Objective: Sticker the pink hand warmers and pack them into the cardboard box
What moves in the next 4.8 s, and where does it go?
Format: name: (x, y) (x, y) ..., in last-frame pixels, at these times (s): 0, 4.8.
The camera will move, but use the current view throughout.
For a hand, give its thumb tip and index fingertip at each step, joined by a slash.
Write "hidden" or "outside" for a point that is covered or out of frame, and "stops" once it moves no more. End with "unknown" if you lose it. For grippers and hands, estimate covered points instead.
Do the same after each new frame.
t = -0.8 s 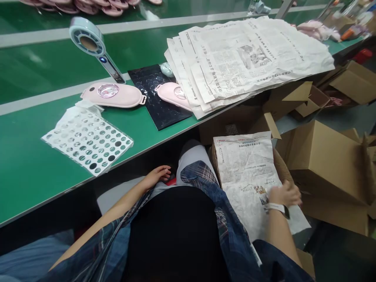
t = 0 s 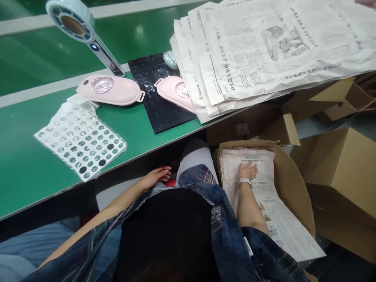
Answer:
pink hand warmer: (110, 89) (117, 93)
left hand: (171, 171)/(171, 169) (141, 181)/(155, 177)
right hand: (241, 164)/(251, 162) (105, 103)/(120, 81)

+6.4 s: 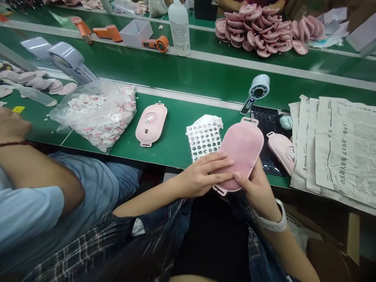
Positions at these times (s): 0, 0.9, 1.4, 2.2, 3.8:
pink hand warmer: (239, 154) (197, 193) (190, 196) (187, 196) (202, 191)
left hand: (217, 180)/(232, 178) (197, 193)/(196, 189) (189, 194)/(190, 194) (184, 193)/(185, 195) (162, 204)/(167, 199)
right hand: (234, 170)/(244, 146) (194, 195)/(196, 188) (189, 197)/(188, 191) (187, 195)/(187, 191) (210, 205)/(207, 183)

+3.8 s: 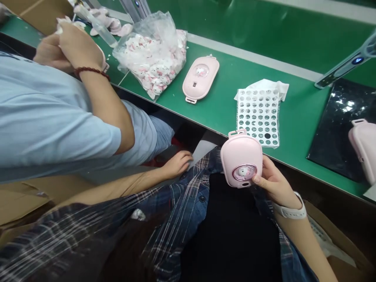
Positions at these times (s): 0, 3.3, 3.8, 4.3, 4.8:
pink hand warmer: (200, 78) (200, 78) (200, 78) (195, 83) (216, 74)
left hand: (190, 162)/(195, 160) (239, 172)/(246, 163) (186, 79)/(184, 73) (195, 81)/(185, 75) (209, 82)/(207, 73)
right hand: (251, 175)/(249, 154) (276, 168)/(271, 165) (248, 133)/(241, 135) (248, 134)/(236, 129) (244, 132)/(236, 132)

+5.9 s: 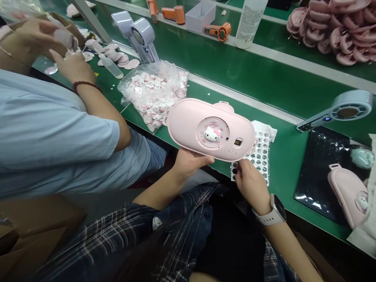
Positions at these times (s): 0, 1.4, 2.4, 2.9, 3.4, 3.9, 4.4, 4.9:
pink hand warmer: (211, 131) (230, 148) (231, 148) (235, 165) (235, 167) (220, 193) (212, 190) (209, 190)
left hand: (214, 158)/(204, 121) (237, 178)/(231, 152) (238, 182)/(230, 155) (239, 188)/(224, 128) (240, 180)/(216, 144) (215, 188)/(217, 184) (212, 193)/(209, 186) (211, 190)/(208, 186)
right hand: (241, 170)/(233, 162) (266, 169)/(284, 168) (255, 166)/(269, 152) (248, 173)/(238, 171) (259, 189)/(241, 166) (215, 199)/(211, 185) (207, 192)/(207, 185) (207, 191)/(208, 185)

